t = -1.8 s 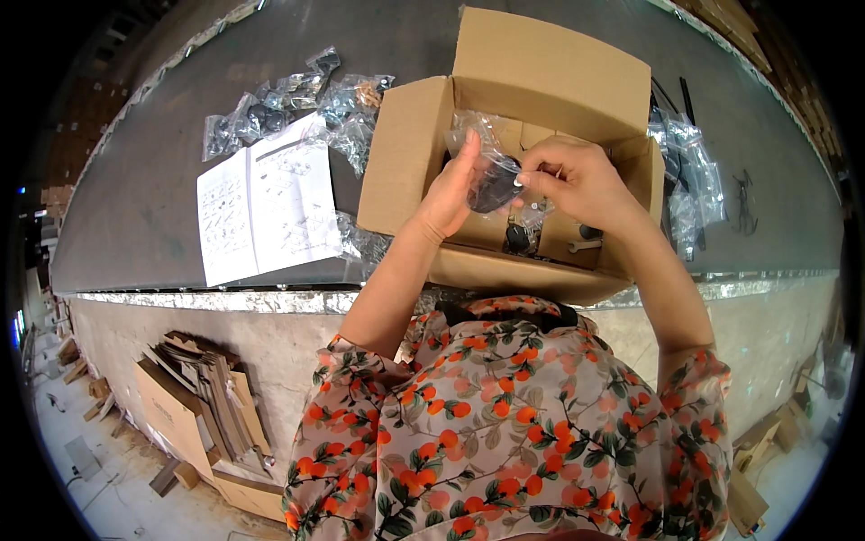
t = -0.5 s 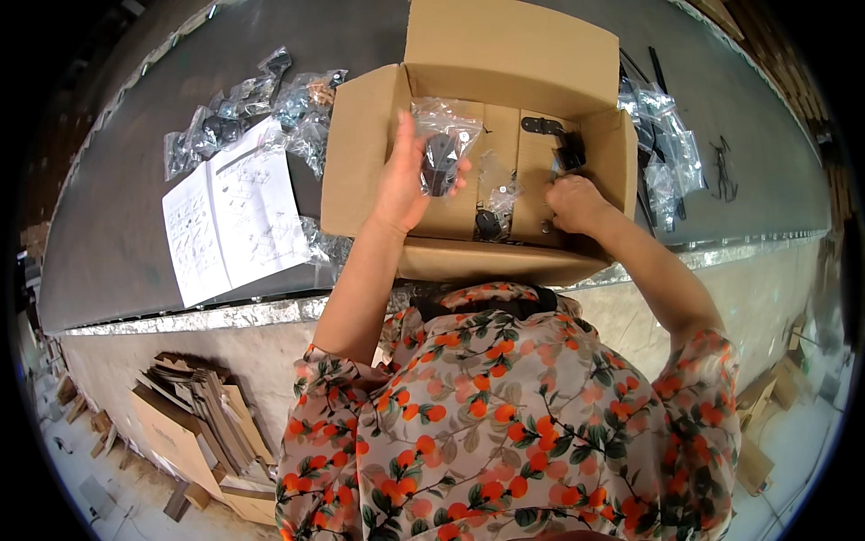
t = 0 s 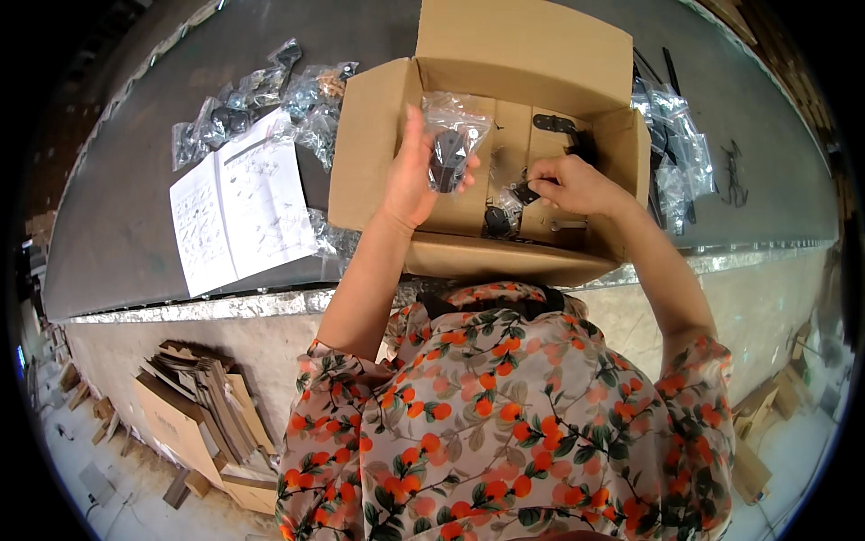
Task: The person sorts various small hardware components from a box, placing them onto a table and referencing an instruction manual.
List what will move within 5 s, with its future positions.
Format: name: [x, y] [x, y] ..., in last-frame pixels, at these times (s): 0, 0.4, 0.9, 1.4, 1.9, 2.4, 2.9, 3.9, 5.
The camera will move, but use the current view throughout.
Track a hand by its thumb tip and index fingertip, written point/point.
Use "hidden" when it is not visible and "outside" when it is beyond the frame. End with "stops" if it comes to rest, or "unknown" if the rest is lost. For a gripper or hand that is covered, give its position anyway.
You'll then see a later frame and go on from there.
bunch of black oval metal plates: [496, 220] [496, 220] [496, 212] [503, 206] [506, 200] [509, 200] [528, 205] [489, 154] [481, 153]
right hand: [540, 191]/[534, 192] [503, 210]/[503, 204] [496, 213]/[501, 197] [508, 216]/[504, 187] [513, 211]/[512, 188] [515, 212]/[512, 191] [542, 201]/[550, 191] [504, 137]/[517, 136] [502, 134]/[492, 151]

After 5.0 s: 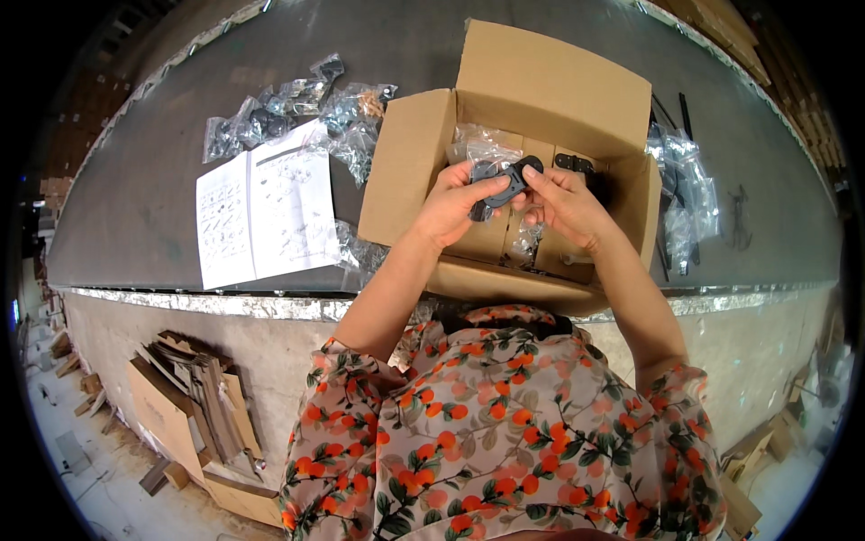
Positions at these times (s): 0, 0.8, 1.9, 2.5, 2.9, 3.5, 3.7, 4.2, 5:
clear zip bag of black plates: [487, 189] [488, 191] [493, 193] [491, 195] [489, 193] [482, 214] [475, 196] [467, 184] [482, 196]
bunch of black oval metal plates: [507, 185] [546, 168] [531, 149] [512, 164] [493, 185] hidden hidden hidden hidden
left hand: [502, 180]/[507, 169] [485, 157]/[505, 166] [480, 154]/[512, 175] [477, 151]/[511, 176] [472, 149]/[509, 171] [466, 156]/[500, 176] [457, 147]/[492, 169] [438, 140]/[479, 152] [447, 141]/[504, 165]
right hand: [527, 169]/[516, 184] [555, 166]/[557, 158] [538, 153]/[534, 138] [514, 179]/[512, 167] [506, 177]/[503, 172] [499, 198]/[492, 187] [566, 166]/[566, 155] [582, 175]/[579, 172] [564, 182]/[565, 167]

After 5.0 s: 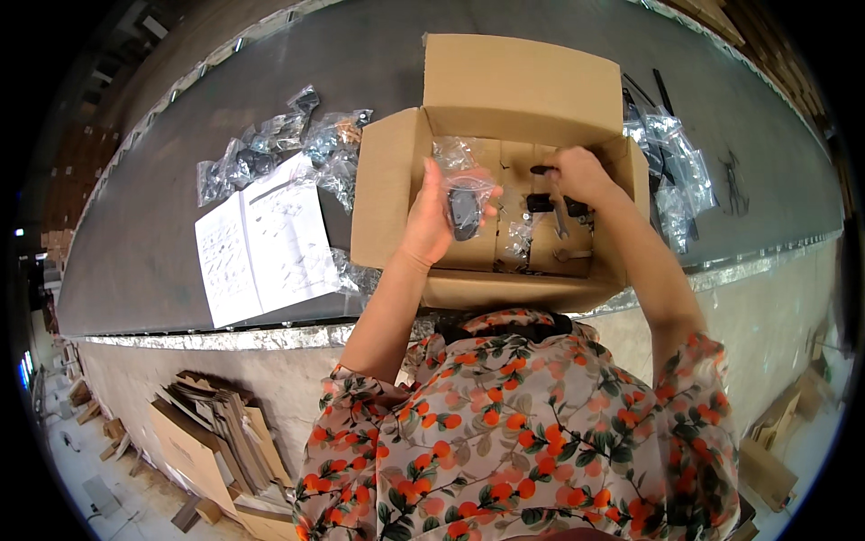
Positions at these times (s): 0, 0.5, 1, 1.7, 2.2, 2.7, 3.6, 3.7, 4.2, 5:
clear zip bag of black plates: [465, 207] [472, 210] [474, 214] [474, 215] [472, 224] [469, 214] [478, 201] [472, 197] [481, 196] [490, 208]
single black oval metal plate: [545, 169] [500, 162] [478, 186] [469, 208] hidden hidden hidden hidden hidden hidden
left hand: [422, 158]/[483, 173] [449, 168]/[489, 184] [453, 167]/[495, 187] [446, 160]/[492, 181] [460, 164]/[495, 189] [451, 157]/[487, 178] [435, 152]/[494, 168] [430, 150]/[487, 166] [446, 148]/[494, 162] [483, 196]/[494, 184]
right hand: [549, 179]/[548, 164] [508, 162]/[505, 158] [488, 189]/[496, 198] [485, 192]/[489, 198] [485, 208]/[481, 202] [495, 213]/[484, 192] [497, 181]/[501, 168] [495, 179]/[500, 167] [498, 178]/[500, 167] [517, 201]/[515, 194]

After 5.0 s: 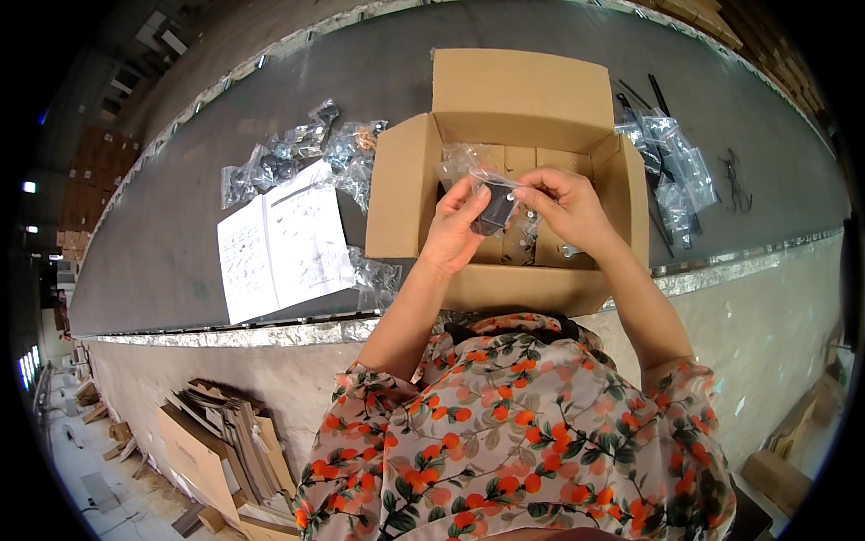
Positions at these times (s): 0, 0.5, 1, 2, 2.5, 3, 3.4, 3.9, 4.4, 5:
clear zip bag of black plates: [495, 206] [508, 213] [506, 216] [515, 216] [508, 226] [499, 216] [498, 222] [403, 212] [335, 183] [334, 158]
left hand: [488, 194]/[498, 184] [484, 191]/[494, 180] [488, 198]/[498, 191] [490, 202]/[497, 192] [502, 211]/[506, 205] [482, 201]/[492, 197] [476, 204]/[490, 199] [372, 192]/[381, 187] [311, 175]/[320, 169] [309, 192]/[315, 188]
right hand: [519, 197]/[518, 192] [521, 187]/[521, 187] [525, 203]/[527, 201] [520, 203]/[517, 198] [518, 206]/[520, 204] [523, 203]/[524, 199] [514, 207]/[515, 204] [485, 194]/[487, 195] [544, 240]/[544, 237] [543, 232]/[546, 230]

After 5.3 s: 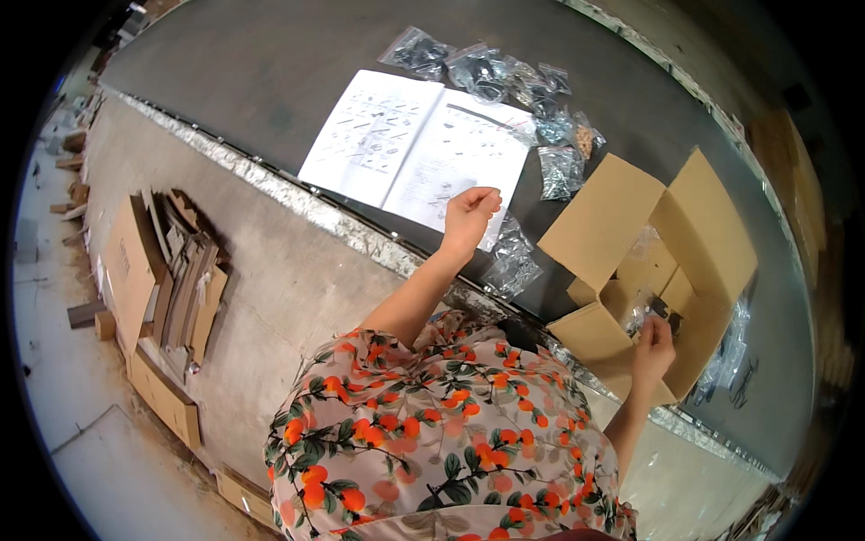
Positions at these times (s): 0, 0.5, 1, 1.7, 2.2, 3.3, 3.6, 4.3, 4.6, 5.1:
empty clear zip bag: [643, 243] [643, 243] [643, 243] [643, 243] [643, 243] [643, 243] [643, 243] [643, 243] [643, 243] [629, 221]
left hand: [494, 194]/[497, 194] [443, 185]/[435, 175] [429, 184]/[409, 173] [424, 175]/[396, 159] [425, 163]/[396, 142] [436, 151]/[403, 137] [429, 151]/[396, 138] [431, 125]/[416, 112] [591, 217]/[605, 216] [598, 221]/[598, 214]
right hand: [648, 322]/[648, 321] [648, 320]/[649, 319] [651, 321]/[651, 319] [650, 322]/[652, 319] [651, 322]/[653, 319] [651, 324]/[652, 322] [647, 322]/[648, 320] [673, 309]/[668, 308] [656, 296]/[655, 294] [662, 301]/[659, 300]

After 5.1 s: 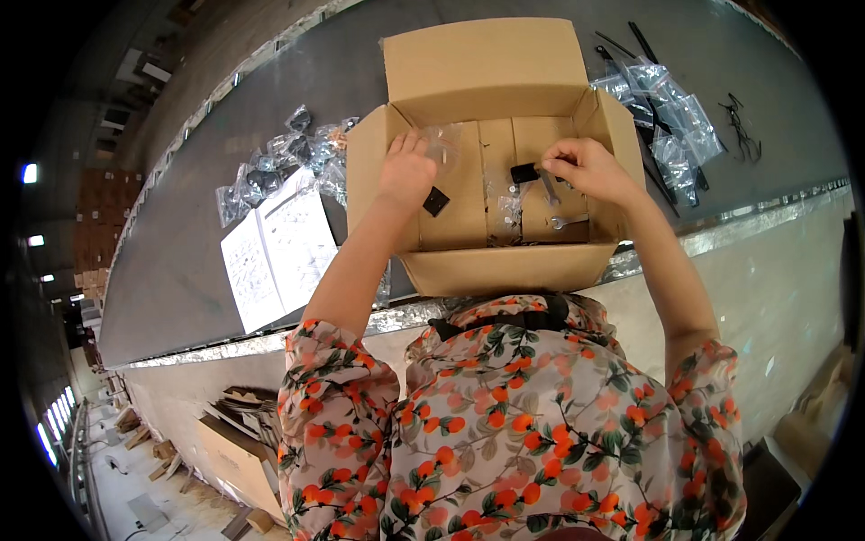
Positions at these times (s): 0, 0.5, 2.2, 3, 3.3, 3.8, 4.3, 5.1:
empty clear zip bag: [438, 146] [455, 160] [531, 214] [534, 211] [529, 198] [541, 201] [532, 200] [553, 215]
left hand: [426, 170]/[425, 162] [443, 165]/[452, 152] [501, 182]/[502, 179] [502, 189]/[497, 188] [223, 176]/[198, 195] [69, 365]/[72, 400] [76, 291]/[70, 313] [532, 196]/[531, 208]
right hand: [549, 167]/[549, 168] [513, 157]/[506, 167] [530, 187]/[520, 175] [519, 180]/[517, 168] [546, 190]/[548, 176] [554, 181]/[555, 166] [557, 192]/[560, 181] [545, 204]/[551, 195]

